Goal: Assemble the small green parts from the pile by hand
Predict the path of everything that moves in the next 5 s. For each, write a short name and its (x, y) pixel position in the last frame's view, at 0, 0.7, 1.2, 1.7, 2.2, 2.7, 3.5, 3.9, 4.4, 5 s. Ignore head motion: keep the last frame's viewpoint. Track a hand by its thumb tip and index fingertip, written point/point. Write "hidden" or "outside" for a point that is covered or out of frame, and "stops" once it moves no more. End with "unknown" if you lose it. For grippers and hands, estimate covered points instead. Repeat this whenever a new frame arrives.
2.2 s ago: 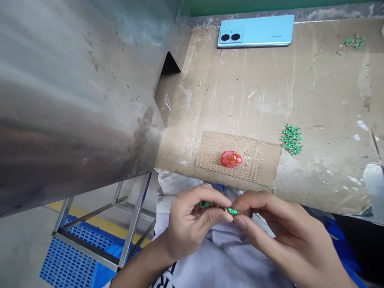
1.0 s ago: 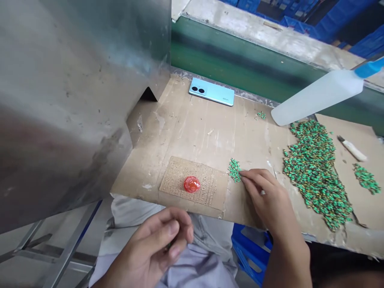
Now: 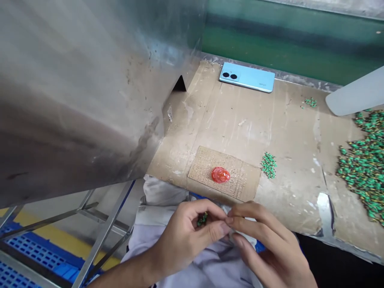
small green pin: hidden (227, 222) (229, 174) (228, 175) (227, 173) (249, 180) (247, 178) (248, 179) (245, 179) (252, 179)
handful of green and gold parts: (202, 219) (198, 210) (196, 204) hidden hidden hidden hidden hidden hidden (193, 210)
left hand: (235, 229)/(232, 231) (225, 223)/(225, 229) (207, 203)/(215, 192) (206, 204)/(212, 190) (205, 205)/(211, 190) (204, 204)/(210, 190) (205, 203)/(210, 189) (205, 203)/(209, 189) (205, 204)/(211, 189) (206, 212)/(216, 195)
right hand: (236, 231)/(224, 227) (234, 221)/(232, 225) (236, 178)/(232, 181) (232, 177)/(231, 182) (231, 175)/(231, 180) (253, 183)/(254, 189) (250, 180)/(250, 185) (250, 179)/(252, 185) (252, 179)/(251, 186) (256, 182)/(257, 187)

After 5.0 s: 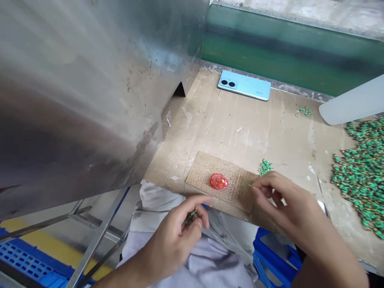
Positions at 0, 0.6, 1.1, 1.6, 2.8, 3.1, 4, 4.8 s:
small green pin: (250, 186) (248, 223) (256, 232) (253, 225) (213, 231) (213, 233) (217, 240) hidden
green and gold bead part: hidden hidden (200, 214) hidden (210, 231) (211, 233) (213, 239) hidden
handful of green and gold parts: (190, 217) (198, 242) (192, 244) hidden hidden hidden hidden hidden
left hand: (204, 219)/(214, 202) (216, 225)/(219, 220) (211, 224)/(214, 211) (207, 214)/(207, 220) (224, 241)/(217, 231) (226, 242)/(218, 234) (228, 255)/(218, 240) (217, 231)/(220, 219)
right hand: (254, 189)/(255, 193) (247, 225)/(249, 231) (251, 234)/(254, 236) (249, 229)/(253, 232) (217, 232)/(217, 241) (216, 233)/(216, 242) (216, 244)/(214, 244) (339, 192)/(341, 188)

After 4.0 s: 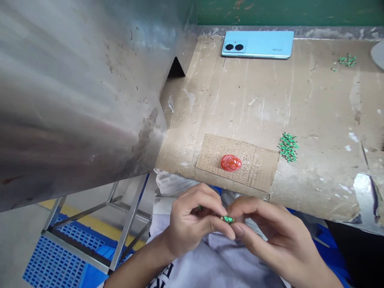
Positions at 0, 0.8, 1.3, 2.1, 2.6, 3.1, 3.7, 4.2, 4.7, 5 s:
small green pin: hidden hidden (292, 158) (264, 186) (241, 209) (250, 172) (238, 161) (257, 158) (262, 163) (262, 164)
green and gold bead part: hidden (220, 203) (222, 210) (216, 201) (214, 202) (207, 192) hidden hidden hidden hidden
left hand: (244, 234)/(232, 220) (231, 211)/(234, 200) (237, 221)/(230, 212) (248, 206)/(241, 209) (239, 208)/(240, 212) (222, 195)/(228, 188) (222, 201)/(227, 180) (223, 203)/(228, 181) (224, 205)/(231, 180) (224, 205)/(231, 179)
right hand: (230, 224)/(228, 224) outside (297, 161)/(293, 162) (249, 208)/(240, 208) (248, 211)/(243, 214) (255, 180)/(251, 183) (243, 166)/(240, 167) (262, 164)/(259, 166) (266, 165)/(266, 171) (265, 166)/(267, 172)

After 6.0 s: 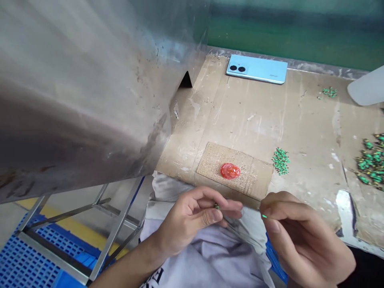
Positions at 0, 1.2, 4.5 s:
small green pin: (264, 216) (225, 220) hidden
green and gold bead part: (217, 206) (223, 220) hidden
left hand: (228, 212)/(227, 207) (238, 227)/(227, 221) unknown
right hand: (262, 219)/(264, 221) (228, 223)/(229, 230) (307, 173)/(300, 170)

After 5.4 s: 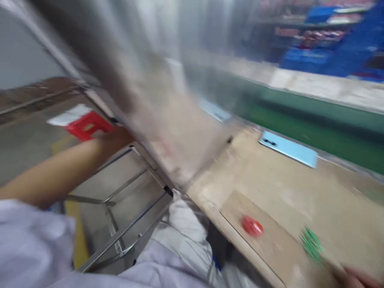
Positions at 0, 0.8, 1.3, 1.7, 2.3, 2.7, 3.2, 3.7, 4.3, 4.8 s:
small green pin: hidden hidden hidden hidden hidden (321, 268) (321, 253) (332, 255) hidden hidden
handful of green and gold parts: hidden (174, 142) (187, 176) (201, 213) (228, 283) (256, 268) (244, 273) (241, 276) (235, 266) (230, 258)

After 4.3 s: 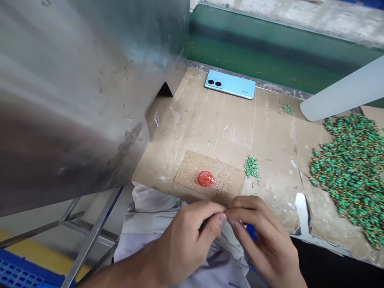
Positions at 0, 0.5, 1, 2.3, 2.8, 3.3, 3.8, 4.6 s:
small green pin: hidden hidden (214, 179) (229, 191) (233, 190) (232, 192) (230, 190) (237, 190)
handful of green and gold parts: (200, 219) (195, 216) (184, 208) (182, 217) (182, 216) (201, 220) (206, 222) (213, 224)
left hand: (224, 214)/(228, 230) (214, 213)/(214, 224) (195, 206)/(206, 205) (205, 211)/(206, 218) (203, 212)/(212, 216) (214, 217)/(221, 200) (222, 226)/(230, 198) (224, 227)/(230, 221)
right hand: (233, 220)/(225, 220) (220, 216)/(215, 220) (217, 181)/(216, 188) (233, 194)/(233, 201) (236, 193)/(237, 201) (234, 193)/(235, 200) (232, 191)/(235, 200) (240, 193)/(239, 199)

